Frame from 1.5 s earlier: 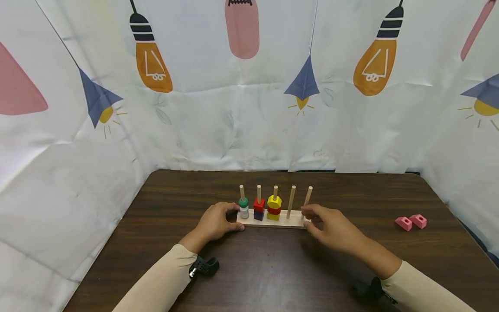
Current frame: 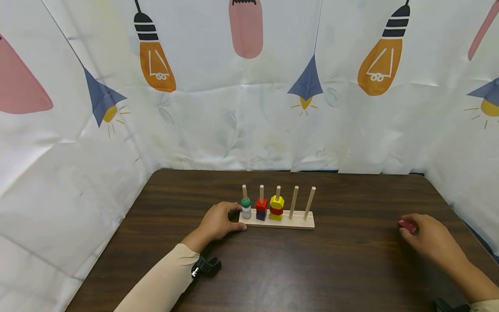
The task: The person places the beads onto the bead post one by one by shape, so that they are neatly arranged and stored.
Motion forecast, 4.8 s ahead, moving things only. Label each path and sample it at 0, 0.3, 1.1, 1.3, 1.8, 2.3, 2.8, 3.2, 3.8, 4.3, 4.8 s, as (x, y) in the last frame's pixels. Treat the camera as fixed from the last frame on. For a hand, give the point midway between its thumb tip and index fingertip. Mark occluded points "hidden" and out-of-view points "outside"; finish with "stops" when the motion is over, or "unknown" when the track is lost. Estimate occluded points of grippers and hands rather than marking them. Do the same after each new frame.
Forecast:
pink trapezoid bead: (407, 225) (407, 225) (391, 221) (385, 221) (368, 219) (346, 216) (332, 197) (329, 186) (313, 181) (299, 184) (294, 189)
right hand: (399, 226) (400, 228) (390, 230) (384, 228) (367, 226) (343, 220) (331, 202) (327, 190) (309, 185) (296, 187) (292, 193)

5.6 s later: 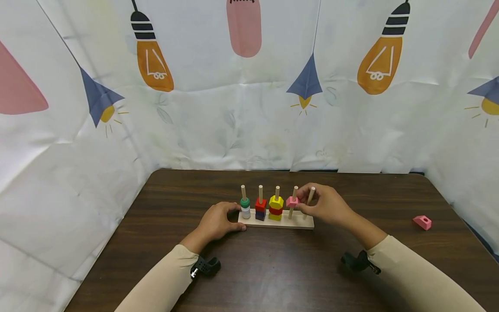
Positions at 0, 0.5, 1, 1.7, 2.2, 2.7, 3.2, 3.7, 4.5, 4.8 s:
pink trapezoid bead: (292, 202) (290, 210) (289, 216) stops
pink trapezoid bead: (423, 222) (423, 222) (423, 222) (423, 222) (423, 222) (423, 222) (422, 223) (419, 224) (395, 221) (385, 217)
right hand: (292, 205) (289, 214) (288, 218) (315, 214) (366, 211) (407, 218) (420, 225) (420, 226) (389, 221) (380, 218)

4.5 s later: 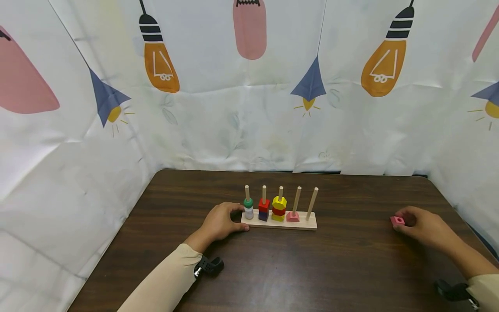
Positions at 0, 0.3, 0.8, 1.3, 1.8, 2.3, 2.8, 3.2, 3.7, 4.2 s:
pink trapezoid bead: (398, 222) (388, 219) (359, 213) (342, 200) (338, 186) (327, 180) (312, 183) (303, 185) (298, 189) (296, 199)
right hand: (392, 223) (383, 220) (355, 215) (340, 202) (334, 189) (321, 183) (308, 186) (298, 187) (294, 192) (295, 201)

